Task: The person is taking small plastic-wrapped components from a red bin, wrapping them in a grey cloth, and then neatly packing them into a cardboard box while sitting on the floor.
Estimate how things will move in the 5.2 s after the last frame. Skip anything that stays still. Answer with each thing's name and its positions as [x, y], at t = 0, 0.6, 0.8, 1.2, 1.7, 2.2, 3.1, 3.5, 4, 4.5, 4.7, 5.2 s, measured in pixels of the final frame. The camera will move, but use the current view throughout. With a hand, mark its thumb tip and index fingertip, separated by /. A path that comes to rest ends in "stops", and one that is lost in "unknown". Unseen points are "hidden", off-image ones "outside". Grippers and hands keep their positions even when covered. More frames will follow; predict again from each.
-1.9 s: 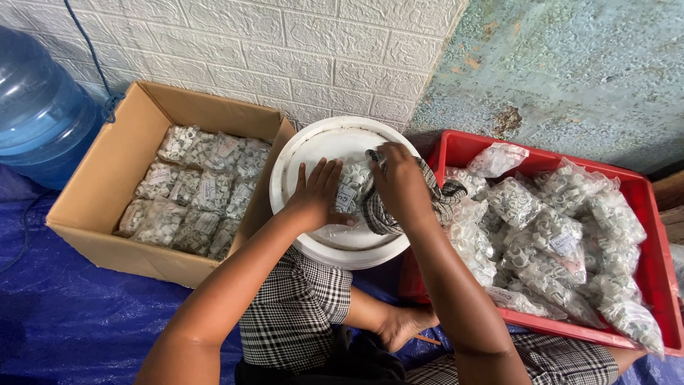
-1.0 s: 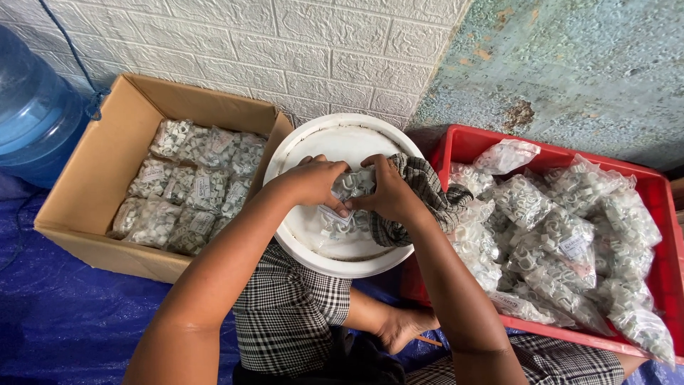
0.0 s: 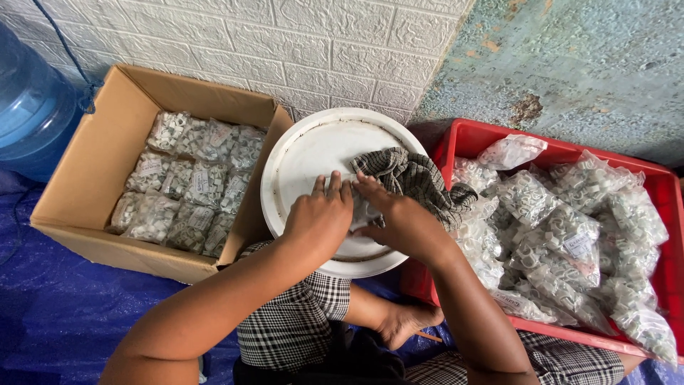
grey checked cloth: [413, 187] [413, 187] [418, 188] [403, 191] [395, 202] [392, 201] [397, 208] [398, 203] [396, 193] [391, 196] [396, 192] [394, 191]
left hand: [340, 214]/[343, 182] [347, 221]/[343, 183] [355, 225]/[353, 178] [365, 214]/[357, 164] [356, 215]/[346, 163] [356, 220]/[346, 169] [352, 227]/[347, 174] [339, 203]/[338, 158] [336, 205]/[334, 154] [341, 211]/[354, 164] [350, 219]/[346, 159] [345, 212]/[339, 151]
right hand: [357, 234]/[355, 188] [357, 209]/[352, 173] [387, 190]/[371, 155] [397, 166]/[400, 151] [340, 215]/[353, 180] [343, 208]/[355, 172] [350, 226]/[364, 188] [357, 195]/[355, 167] [338, 182]/[323, 181] [340, 189]/[328, 182] [343, 164]/[343, 152] [356, 173]/[355, 150]

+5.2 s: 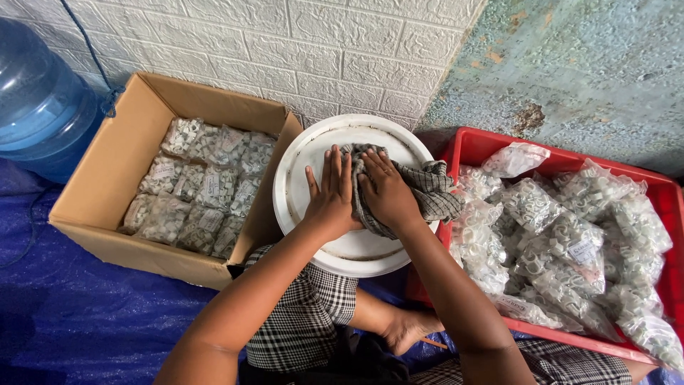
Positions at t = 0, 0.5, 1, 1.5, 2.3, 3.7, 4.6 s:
grey checked cloth: [402, 189] [398, 190] [388, 196] [387, 198] [398, 187] [396, 182] [400, 193]
left hand: [352, 213]/[348, 154] [348, 222]/[350, 156] [347, 175]/[351, 152] [345, 170]/[355, 154] [347, 175]/[349, 159] [350, 218]/[353, 158] [336, 213]/[348, 162]
right hand: [365, 175]/[363, 153] [355, 199]/[355, 181] [345, 223]/[329, 215] [352, 232]/[329, 228] [371, 197]/[365, 169] [343, 168]/[342, 162] [341, 212]/[361, 178]

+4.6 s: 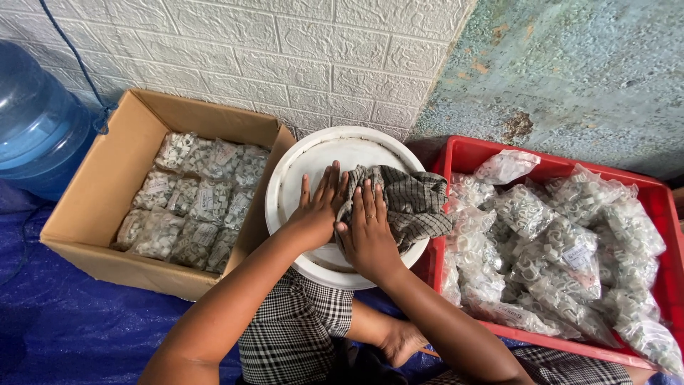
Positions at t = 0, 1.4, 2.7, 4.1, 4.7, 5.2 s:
grey checked cloth: [395, 203] [394, 206] [388, 200] [392, 210] [417, 194] [418, 200]
left hand: [332, 223]/[345, 172] [333, 214]/[349, 170] [331, 203]/[348, 166] [343, 189]/[352, 170] [344, 234]/[342, 175] [338, 235]/[343, 173]
right hand: [337, 223]/[357, 188] [323, 256]/[350, 202] [329, 194]/[340, 176] [347, 253]/[348, 249] [390, 190]/[383, 174] [393, 201]/[373, 174]

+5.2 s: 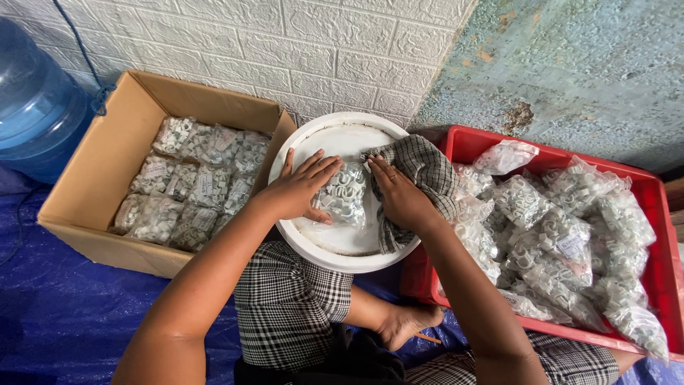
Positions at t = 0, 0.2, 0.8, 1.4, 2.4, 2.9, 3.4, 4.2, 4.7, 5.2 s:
clear bag of white clips: [343, 194] [342, 194] [340, 196] [346, 176] [343, 205] [348, 198] [346, 197] hidden hidden hidden
grey checked cloth: [415, 187] [412, 186] [412, 182] [412, 182] [412, 182] [412, 182] [410, 182] [398, 198] [397, 194] [387, 183]
left hand: [334, 222]/[339, 160] [333, 224]/[338, 161] [330, 232]/[333, 169] [344, 166]/[344, 149] [341, 240]/[343, 208] [339, 215]/[339, 198] [349, 213]/[349, 176] [340, 217]/[339, 176] [325, 215]/[342, 167] [335, 228]/[353, 180]
right hand: [389, 189]/[369, 161] [375, 184]/[366, 151] [340, 233]/[342, 152] [348, 200]/[347, 141] [348, 244]/[345, 204] [340, 239]/[341, 206] [369, 204]/[369, 174] [339, 201]/[347, 179] [343, 210]/[351, 177] [343, 192]/[324, 182]

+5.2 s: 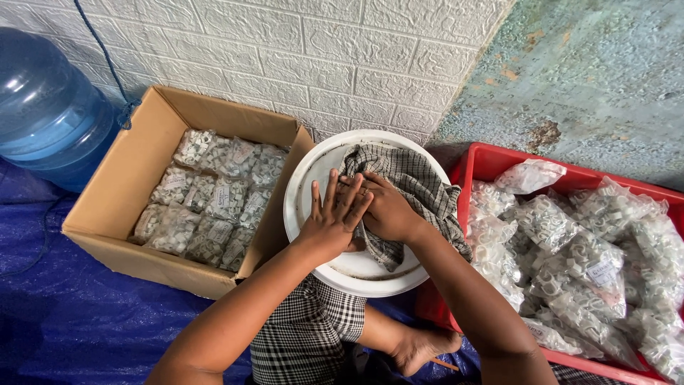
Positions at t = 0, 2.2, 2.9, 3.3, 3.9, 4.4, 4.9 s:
grey checked cloth: [406, 199] [408, 225] [404, 228] [404, 228] [404, 226] [409, 218] [398, 208]
left hand: [352, 240]/[372, 194] [345, 188]/[360, 185] [357, 199]/[364, 189] [360, 201]/[363, 189] [363, 201]/[362, 189] [371, 247]/[349, 176] [374, 262]/[361, 183]
right hand: [362, 206]/[343, 195] [340, 254]/[335, 244] [345, 255]/[339, 247] [349, 246]/[348, 238] [347, 257]/[340, 257] [366, 227]/[358, 213] [353, 200]/[354, 201]

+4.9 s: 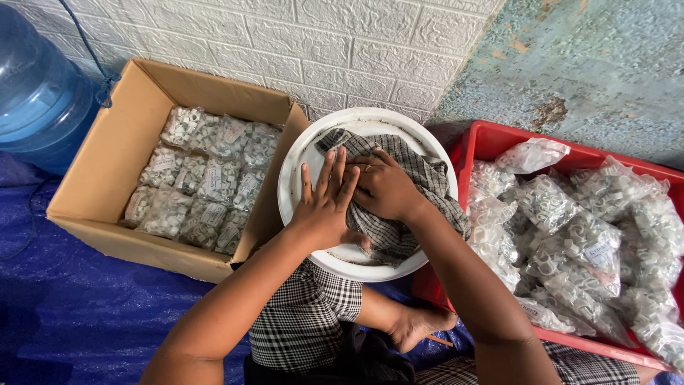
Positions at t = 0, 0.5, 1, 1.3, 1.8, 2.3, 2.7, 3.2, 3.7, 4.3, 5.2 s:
clear bag of white clips: hidden hidden hidden [361, 209] [354, 216] [355, 217] [355, 220] [344, 209] [269, 198] [181, 175] [193, 179]
grey checked cloth: [395, 194] [396, 202] [403, 209] [418, 195] [430, 200] [430, 200] [430, 200] [430, 200] [430, 200] [430, 200] hidden
left hand: [370, 250]/[356, 166] [370, 238]/[357, 171] [373, 240]/[351, 169] [370, 239]/[355, 175] [361, 248]/[359, 179] [345, 263]/[356, 183] [341, 251]/[358, 185] [325, 239]/[345, 175] [257, 224]/[266, 162] [165, 171]/[168, 147] [181, 187]/[192, 162]
right hand: [348, 185]/[349, 185] [353, 185]/[350, 175] [358, 189]/[360, 175] [407, 182]/[393, 160] [374, 203]/[375, 169] [345, 252]/[361, 171] [361, 263]/[366, 177] [351, 246]/[356, 163] [281, 228]/[271, 148] [195, 195]/[184, 142] [196, 202]/[198, 158]

